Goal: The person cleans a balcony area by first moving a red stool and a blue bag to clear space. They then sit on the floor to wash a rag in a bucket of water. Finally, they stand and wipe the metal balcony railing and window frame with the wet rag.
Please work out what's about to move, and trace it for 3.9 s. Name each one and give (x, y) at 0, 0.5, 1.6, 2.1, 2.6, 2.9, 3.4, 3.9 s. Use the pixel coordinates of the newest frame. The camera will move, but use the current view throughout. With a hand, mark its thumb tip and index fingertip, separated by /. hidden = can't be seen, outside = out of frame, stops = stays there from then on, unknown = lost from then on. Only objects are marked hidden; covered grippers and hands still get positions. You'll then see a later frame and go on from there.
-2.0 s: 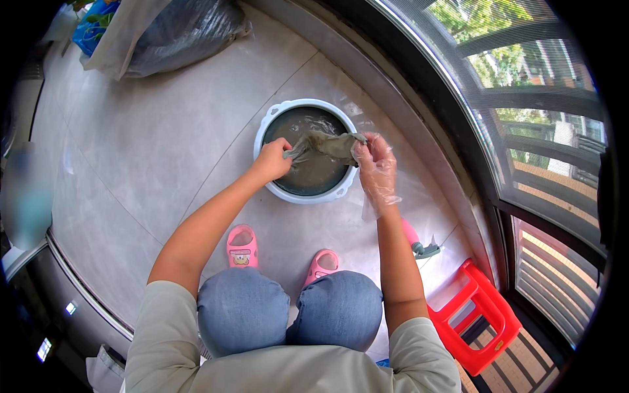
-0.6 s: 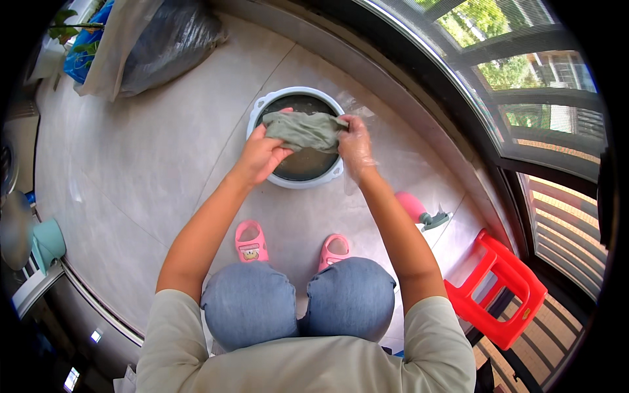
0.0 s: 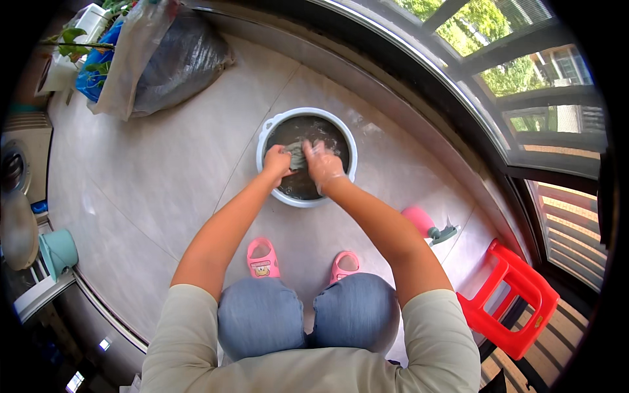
grey-green rag: (296, 155) hidden (306, 149) (308, 166) (293, 151) (291, 147) (290, 148) hidden
left hand: (290, 153)/(289, 150) (296, 146)/(304, 156) (300, 153)/(294, 145) (311, 174)/(295, 157) (308, 145)/(294, 157) (280, 141)/(279, 160) (253, 161)/(245, 157) unknown
right hand: (314, 165)/(310, 146) (280, 163)/(286, 163) (312, 144)/(299, 144) (295, 190)/(295, 182) (291, 164)/(297, 165) (295, 160)/(296, 161) (285, 162)/(303, 133) unknown

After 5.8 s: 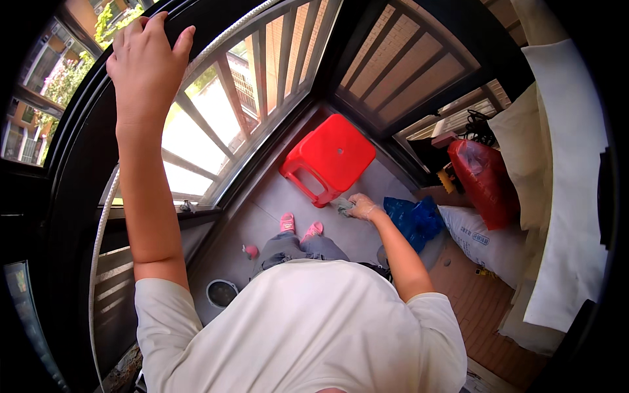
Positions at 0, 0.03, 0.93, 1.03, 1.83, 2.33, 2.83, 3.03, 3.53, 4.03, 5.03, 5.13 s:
grey-green rag: (343, 205) (343, 204) (387, 191) (389, 186) outside hidden hidden hidden hidden hidden hidden hidden
left hand: (183, 27)/(161, 14) (184, 26)/(161, 14) (184, 26)/(165, 14) (184, 27)/(165, 15) (182, 36)/(162, 26) (175, 45)/(148, 32) (168, 48)/(128, 33) (165, 53)/(125, 35) (166, 89)/(120, 69) (166, 93)/(125, 63) (170, 59)/(136, 51) (176, 23)/(142, 22)
right hand: (346, 213)/(347, 206) (345, 212)/(348, 205) (385, 194)/(390, 190) (387, 190)/(392, 186) outside unknown

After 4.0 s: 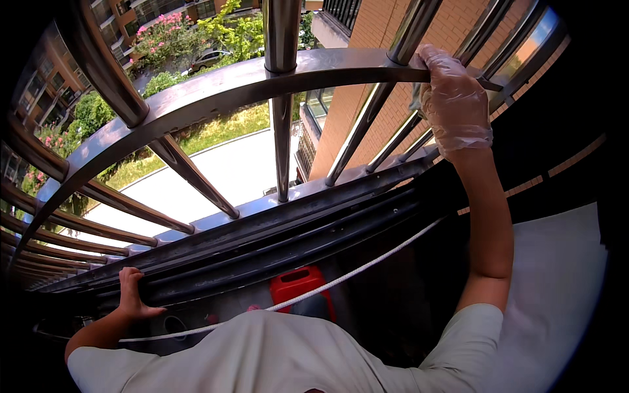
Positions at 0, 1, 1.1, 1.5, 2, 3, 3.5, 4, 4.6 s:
grey-green rag: (418, 99) (484, 99) (491, 99) (525, 103) hidden hidden hidden hidden hidden
left hand: (162, 309)/(141, 276) (163, 301)/(147, 270) (163, 296)/(148, 262) (184, 285)/(170, 245) (188, 298)/(175, 261) unknown
right hand: (429, 71)/(423, 50) (417, 89)/(415, 84) (414, 92)/(413, 85) (543, 83)/(523, 83) unknown

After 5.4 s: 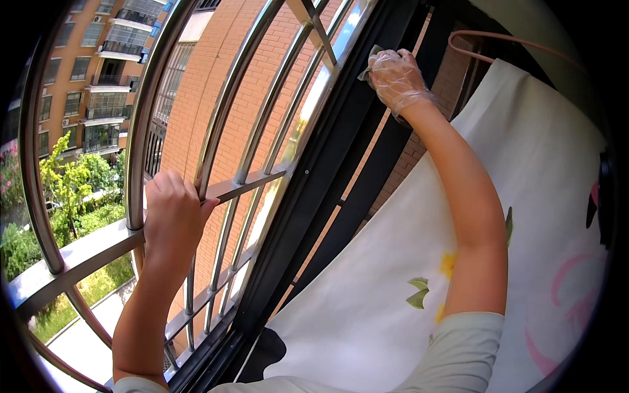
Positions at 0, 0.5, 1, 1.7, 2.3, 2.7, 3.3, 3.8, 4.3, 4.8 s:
grey-green rag: (374, 62) (403, 0) outside (398, 11) (326, 120) (365, 32) (368, 40) (367, 43) (371, 36) (300, 167)
left hand: (210, 203)/(179, 201) (206, 210)/(179, 210) (204, 215)/(178, 215) (208, 208)/(180, 210) (209, 206)/(180, 207) unknown
right hand: (373, 69)/(376, 63) (395, 11)/outside outside (404, 19)/(403, 8) (331, 113)/(342, 109) (367, 36)/(365, 29) (375, 38)/(366, 30) (366, 42)/(361, 31) (374, 35)/(370, 24) (310, 157)/(308, 156)

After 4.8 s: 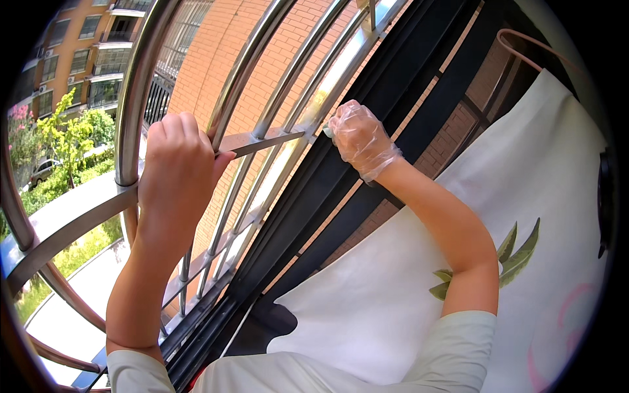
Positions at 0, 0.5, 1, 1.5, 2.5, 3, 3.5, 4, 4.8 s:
grey-green rag: (330, 129) (357, 81) outside outside (423, 13) (406, 38) (415, 52) (431, 56) (458, 63)
left hand: (222, 157)/(185, 156) (223, 157)/(187, 153) (221, 163)/(185, 161) (220, 173)/(184, 171) (222, 161)/(186, 159) (225, 159)/(190, 156) (224, 158)/(187, 157) (233, 158)/(192, 152) (227, 155)/(187, 150)
right hand: (342, 120)/(340, 118) (366, 88)/(363, 85) outside outside (429, 12)/(429, 3) (409, 47)/(405, 41) (421, 54)/(421, 48) (303, 229)/(303, 226) (451, 66)/(456, 56)

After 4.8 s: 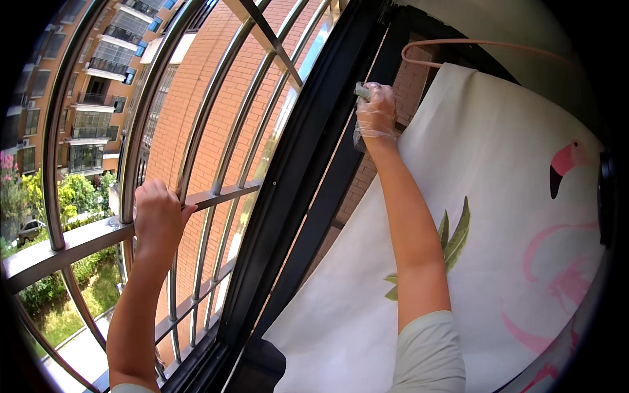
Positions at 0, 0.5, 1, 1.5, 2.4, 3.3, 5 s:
grey-green rag: (363, 94) (352, 90) (361, 68) (382, 24) (371, 43) (346, 112) hidden
left hand: (190, 208)/(162, 206) (193, 207)/(165, 206) (182, 212)/(161, 208) (180, 219)/(157, 215) (184, 214)/(160, 210) (188, 208)/(160, 204) unknown
right hand: (358, 99)/(360, 89) (350, 110)/(347, 103) (353, 85)/(355, 68) (371, 33)/(379, 23) (358, 58)/(361, 53) (356, 111)/(355, 105) unknown

